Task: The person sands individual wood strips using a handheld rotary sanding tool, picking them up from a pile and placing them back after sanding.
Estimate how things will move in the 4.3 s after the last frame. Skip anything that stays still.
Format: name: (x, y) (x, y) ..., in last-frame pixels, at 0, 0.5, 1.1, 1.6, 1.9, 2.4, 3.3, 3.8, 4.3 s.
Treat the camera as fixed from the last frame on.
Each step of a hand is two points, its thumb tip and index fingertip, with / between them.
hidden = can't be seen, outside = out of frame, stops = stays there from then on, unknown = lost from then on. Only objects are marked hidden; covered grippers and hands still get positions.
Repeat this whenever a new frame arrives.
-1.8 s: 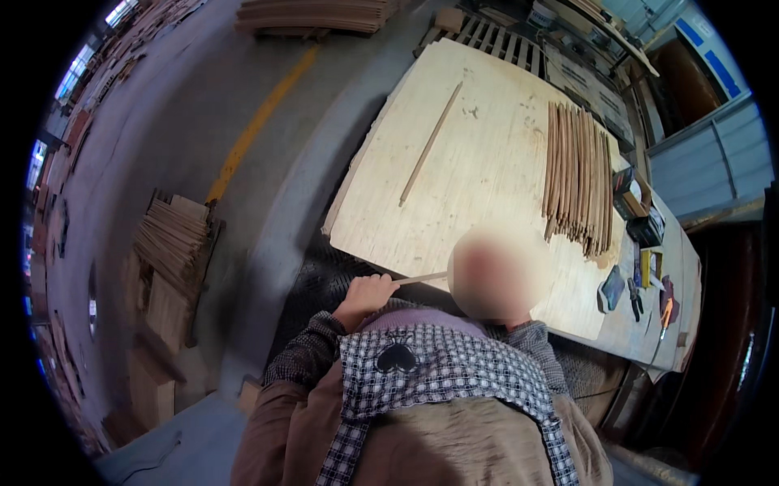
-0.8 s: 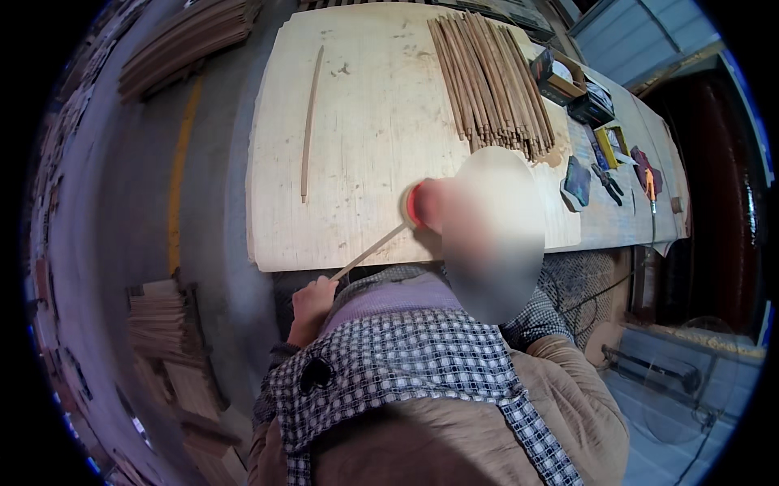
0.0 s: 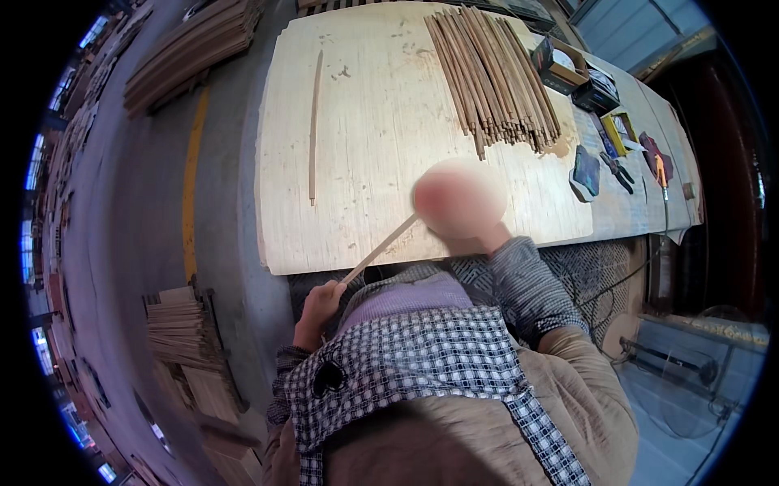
red rotary sander: (438, 196) (433, 197) (401, 227) (425, 210) (437, 203) (448, 199) (456, 190) (391, 241) (396, 233)
right hand: (437, 208)/(429, 193) (433, 197)/(435, 194) (406, 240)/(392, 214) (425, 210)/(424, 196) (430, 210)/(428, 191) (431, 208)/(428, 181) (436, 199)/(434, 182) (394, 248)/(386, 228) (397, 244)/(390, 223)

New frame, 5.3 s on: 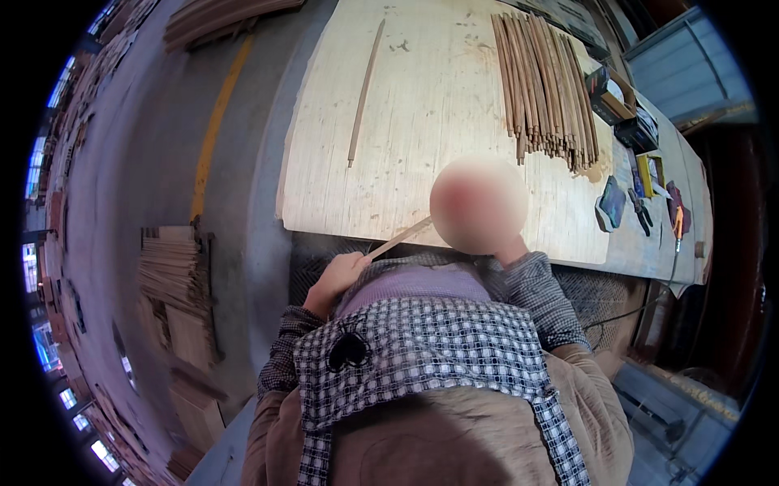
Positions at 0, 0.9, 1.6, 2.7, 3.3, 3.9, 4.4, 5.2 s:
red rotary sander: (460, 197) (430, 215) (441, 208) (489, 190) (489, 191) (482, 188) (475, 190) (424, 224)
thin wood strip: (424, 225) (429, 220) (425, 221) (427, 221) (430, 221) (426, 220) (425, 217) (382, 227)
left hand: (368, 257)/(361, 265) (367, 255)/(355, 262) (359, 261)/(349, 264) (366, 258)/(356, 266) (367, 258)/(356, 262) (367, 254)/(358, 263) (361, 255)/(351, 263) (300, 253)/(296, 249)
right hand: (459, 208)/(457, 182) (425, 229)/(426, 202) (437, 222)/(441, 190) (477, 205)/(482, 174) (490, 192)/(489, 174) (470, 198)/(473, 173) (473, 198)/(476, 170) (428, 243)/(434, 198)

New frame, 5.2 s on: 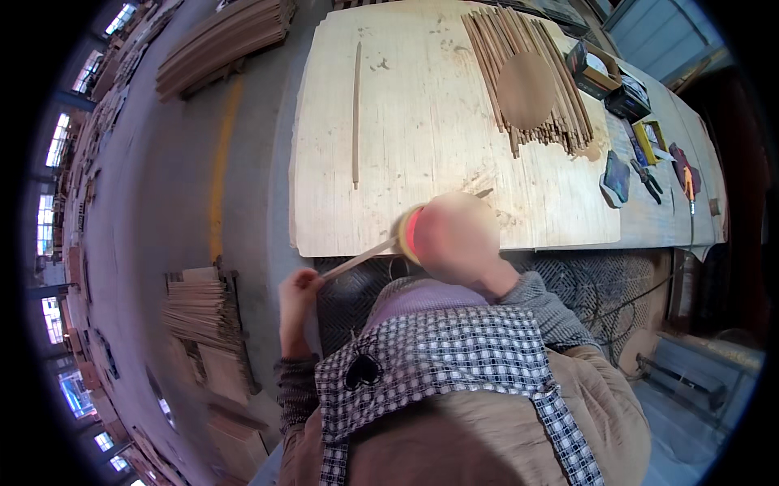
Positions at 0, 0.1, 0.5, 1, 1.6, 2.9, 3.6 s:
red rotary sander: (430, 233) (461, 222) (517, 231) (533, 249) (492, 208) (459, 212) (504, 188)
thin wood strip: (392, 243) (362, 242) (406, 182) (466, 208) (428, 237) (447, 233) (446, 231)
left hand: (317, 279)/(313, 276) (277, 273)/(265, 263) (456, 210)/(454, 186) (405, 255)/(396, 252) (375, 279)/(366, 281) (388, 275)/(379, 278) (382, 275)/(378, 279)
right hand: (436, 250)/(435, 206) (462, 241)/(470, 196) (518, 248)/(545, 208) (531, 264)/(561, 229) (499, 224)/(513, 178) (452, 218)/(454, 210) (494, 196)/(496, 190)

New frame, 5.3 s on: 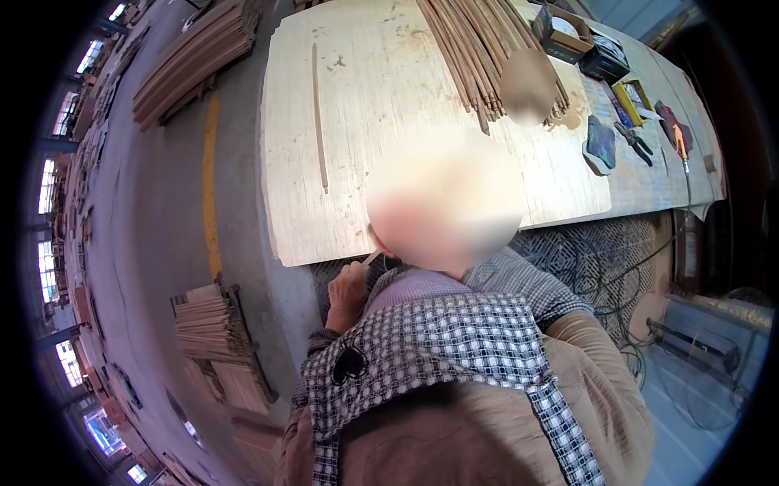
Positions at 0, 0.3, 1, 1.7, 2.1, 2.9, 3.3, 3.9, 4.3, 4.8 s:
red rotary sander: (397, 224) (442, 189) (472, 164) (447, 179) (434, 191) (442, 188) (431, 195) (403, 215) (450, 172) (453, 173)
right hand: (394, 234)/(387, 217) (441, 193)/(435, 176) (466, 165)/(459, 160) (447, 184)/(443, 171) (436, 199)/(434, 176) (446, 201)/(434, 176) (430, 207)/(422, 180) (406, 228)/(395, 201) (454, 180)/(448, 151) (456, 187)/(443, 160)

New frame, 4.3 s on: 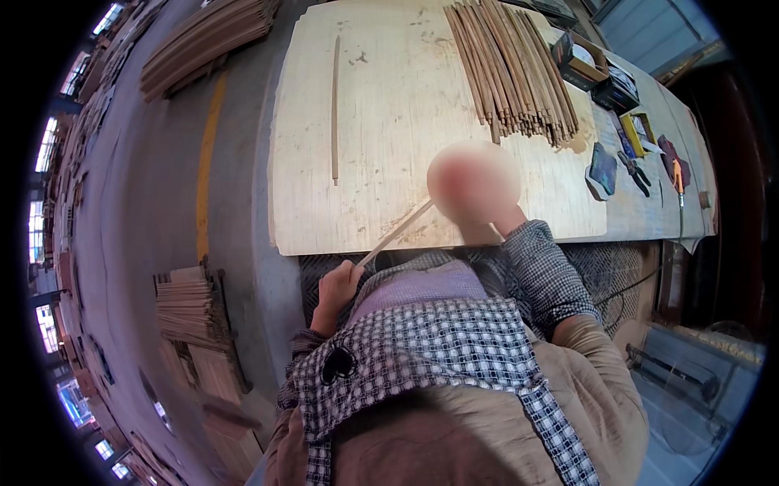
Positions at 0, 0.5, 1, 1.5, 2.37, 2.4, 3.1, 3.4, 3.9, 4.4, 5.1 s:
red rotary sander: (459, 180) (461, 182) (454, 183) (396, 233) (454, 173) (453, 173) (461, 173) (445, 186) (397, 229) (456, 185) (408, 225)
thin wood strip: (410, 220) (414, 224) (414, 215) (412, 218) (410, 220) (410, 220) (412, 220) (411, 218) (411, 217) (417, 241) (418, 218)
left hand: (359, 269)/(349, 275) (363, 272)/(353, 278) (364, 267)/(353, 274) (362, 268)/(352, 275) (361, 269)/(353, 280) (361, 270)/(352, 279) (361, 273)/(351, 281) (359, 270)/(348, 278) (363, 270)/(352, 278) (376, 266)/(369, 265) (376, 262)/(368, 263)
right hand: (462, 189)/(460, 159) (462, 195)/(453, 168) (450, 196)/(454, 161) (389, 246)/(384, 224) (444, 207)/(444, 164) (445, 207)/(445, 163) (461, 188)/(461, 155) (443, 199)/(440, 173) (387, 245)/(380, 224) (457, 188)/(451, 161) (420, 236)/(398, 208)

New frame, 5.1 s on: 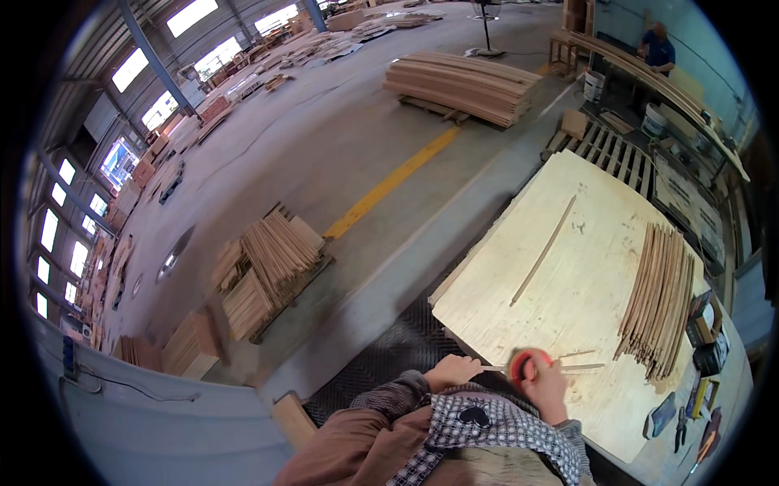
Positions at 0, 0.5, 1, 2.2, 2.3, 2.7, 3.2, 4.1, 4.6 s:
red rotary sander: (528, 368) (587, 364) (558, 368) (547, 368) (547, 367) (577, 362) (563, 366) (580, 413) (585, 416)
thin wood strip: (531, 368) (526, 371) (526, 373) (526, 365) (527, 365) (525, 368) (526, 372) (526, 242) (546, 238)
left hand: (478, 373)/(471, 369) (478, 373)/(469, 374) (475, 373)/(466, 369) (468, 369)/(458, 367) (469, 369)/(458, 367) (471, 372)/(459, 378) (470, 377)/(460, 384) (496, 280)/(492, 280) (548, 283)/(549, 274)
right hand: (528, 381)/(533, 352) (586, 379)/(603, 349) (555, 382)/(570, 353) (540, 377)/(546, 358) (544, 377)/(551, 358) (566, 371)/(578, 352) (553, 369)/(563, 351) (572, 419)/(603, 401) (574, 420)/(603, 403)

